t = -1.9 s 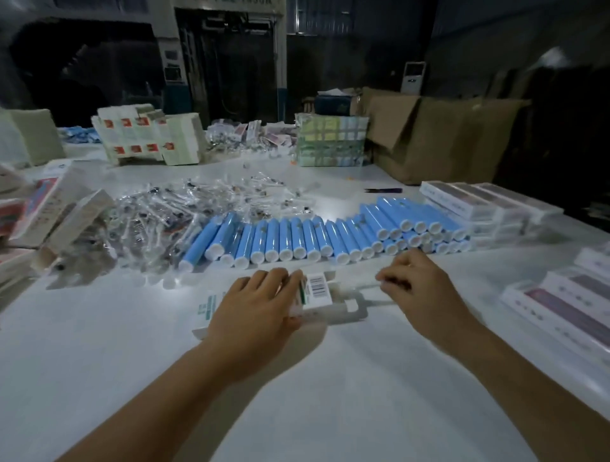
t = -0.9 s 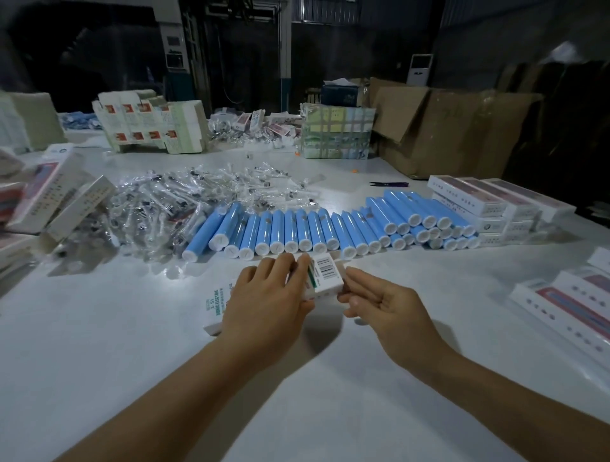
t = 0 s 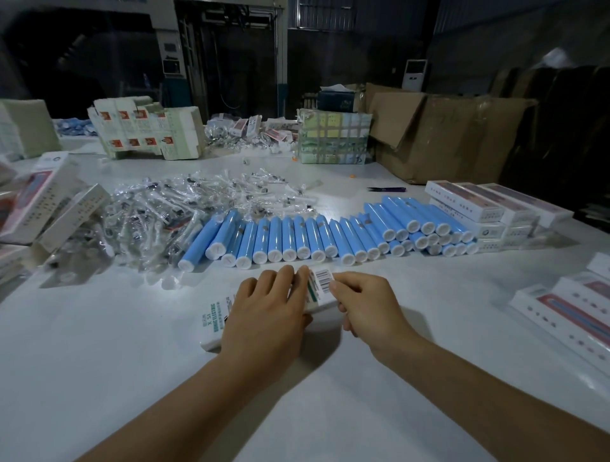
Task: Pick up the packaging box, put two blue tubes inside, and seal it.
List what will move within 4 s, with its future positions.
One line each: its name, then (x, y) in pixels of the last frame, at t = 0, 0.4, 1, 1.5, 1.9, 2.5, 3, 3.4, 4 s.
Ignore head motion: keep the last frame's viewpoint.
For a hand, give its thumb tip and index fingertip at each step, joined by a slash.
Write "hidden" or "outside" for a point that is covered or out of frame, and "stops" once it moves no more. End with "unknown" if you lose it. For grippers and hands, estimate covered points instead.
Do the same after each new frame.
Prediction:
white toothbrush box: (272, 308) (270, 301) (278, 308) (282, 305) (283, 309) (278, 308) (279, 311) (275, 311) (250, 248)
left hand: (298, 334)/(290, 282) (314, 300)/(300, 248) (312, 332)/(303, 279) (310, 330)/(300, 273) (308, 334)/(304, 276) (307, 332)/(300, 275) (309, 338)/(303, 279) (306, 335)/(299, 278) (256, 219)/(263, 212)
right hand: (330, 280)/(324, 288) (350, 259)/(373, 240) (324, 277)/(327, 254) (351, 270)/(330, 268) (348, 276)/(330, 267) (339, 281)/(324, 272) (333, 283)/(326, 263) (332, 282)/(329, 256) (326, 281)/(330, 249)

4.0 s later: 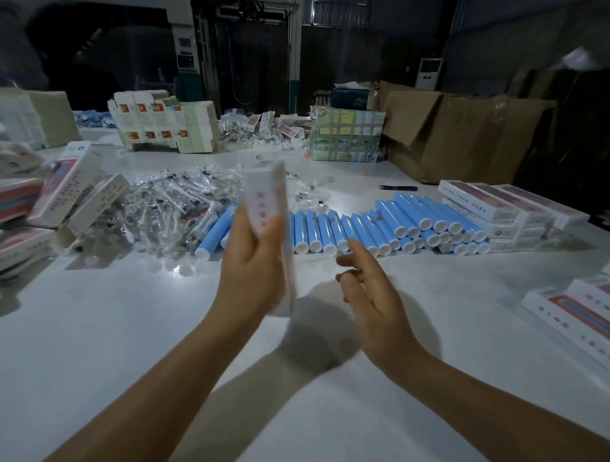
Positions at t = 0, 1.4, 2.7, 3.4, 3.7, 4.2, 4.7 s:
white toothbrush box: (270, 236) outside hidden hidden hidden hidden hidden
white toothbrush box: (94, 208) (94, 208) (94, 208) (74, 204) (190, 224) (300, 285) (301, 311)
left hand: (277, 208)/(283, 202) (308, 299)/(316, 277) (184, 230)/(175, 245) (58, 223)/(48, 205) (180, 258)/(180, 210) (326, 308)/(319, 263) (333, 311)/(313, 277)
right hand: (342, 271)/(346, 240) outside (309, 297)/(290, 300) (300, 293)/(284, 296) (294, 275)/(282, 275) (323, 271)/(312, 267) (307, 214)/(305, 226)

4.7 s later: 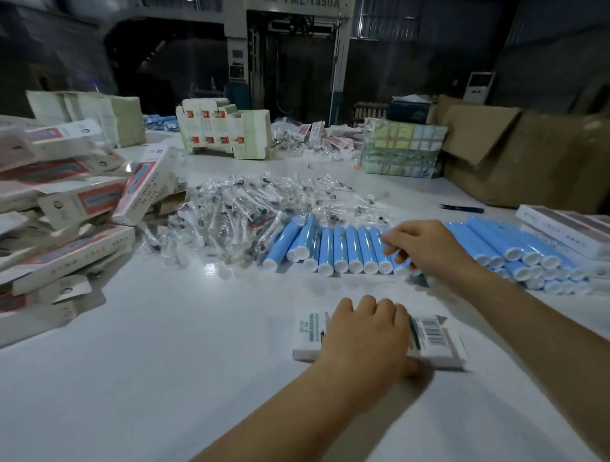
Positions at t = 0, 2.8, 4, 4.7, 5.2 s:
white toothbrush box: (376, 338) (364, 332) (374, 317) (365, 319) (372, 331)
wrapped toothbrush head: hidden (369, 212) (450, 297) hidden hidden
left hand: (419, 346)/(393, 304) (400, 328)/(382, 295) (420, 325)/(378, 266) (406, 322)/(373, 266) (419, 335)/(390, 279)
right hand: (387, 234)/(384, 246) (378, 187)/(380, 179) (484, 286)/(468, 290) (434, 300)/(422, 279) (422, 311)/(417, 301)

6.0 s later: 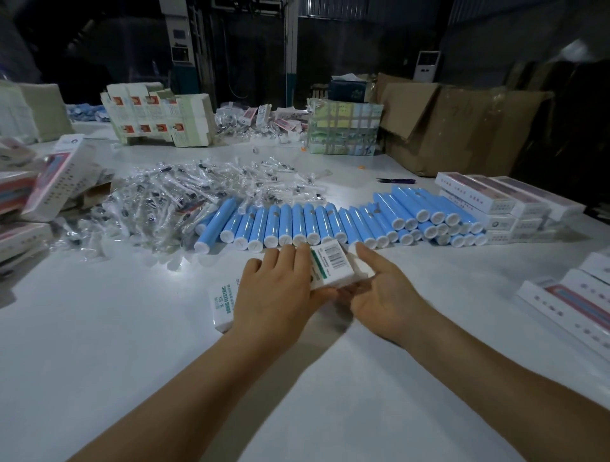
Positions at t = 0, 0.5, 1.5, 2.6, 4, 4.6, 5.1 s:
white toothbrush box: (284, 284) (285, 291) (287, 290) (279, 291) (288, 254) outside outside
left hand: (336, 284)/(303, 236) (337, 291)/(313, 262) (338, 296)/(300, 264) (333, 293)/(296, 262) (261, 231)/(283, 240) unknown
right hand: (353, 243)/(330, 252) (334, 264)/(341, 236) (349, 261)/(330, 251) (335, 261)/(329, 239) (309, 275)/(306, 237) outside outside/(601, 244)

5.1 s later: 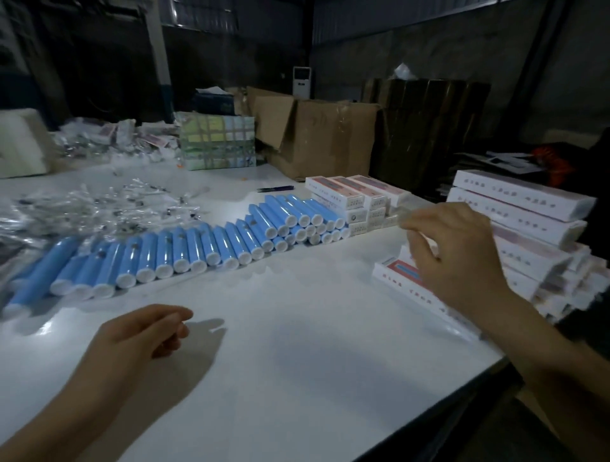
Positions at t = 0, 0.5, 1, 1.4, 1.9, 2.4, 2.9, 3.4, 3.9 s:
white toothbrush box: outside outside outside outside (52, 306) (166, 282) (172, 286) (177, 325) (196, 327)
blue tube: (261, 220) (261, 220) (261, 220) (261, 220) (261, 220) (261, 220) (261, 220) (261, 220) (251, 211)
left hand: (175, 317)/(191, 312) (183, 324)/(185, 342) (75, 295)/(80, 302) unknown
right hand: (413, 231)/(403, 226) (173, 320)/(177, 325) (199, 318)/(173, 328) unknown

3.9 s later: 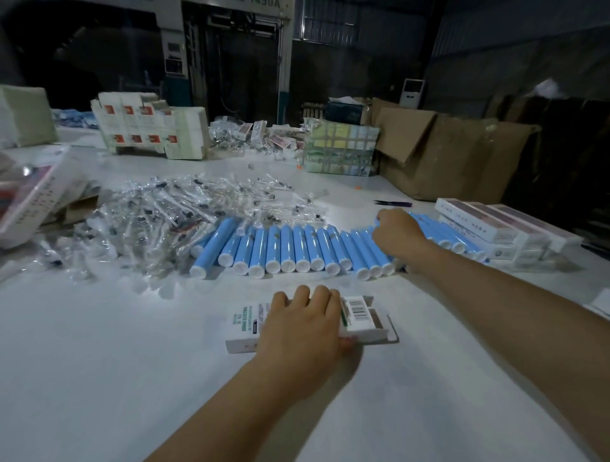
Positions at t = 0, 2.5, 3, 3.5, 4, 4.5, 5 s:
white toothbrush box: (305, 324) hidden (320, 319) (300, 311) (307, 306) (290, 300) (288, 305)
wrapped toothbrush head: hidden (175, 241) (297, 211) (384, 293) hidden hidden hidden
right hand: (383, 228)/(381, 226) (193, 247)/(176, 246) (294, 192)/(284, 177) (386, 275)/(393, 279) (397, 273)/(379, 287) (372, 293)/(361, 282) (361, 293)/(365, 266)

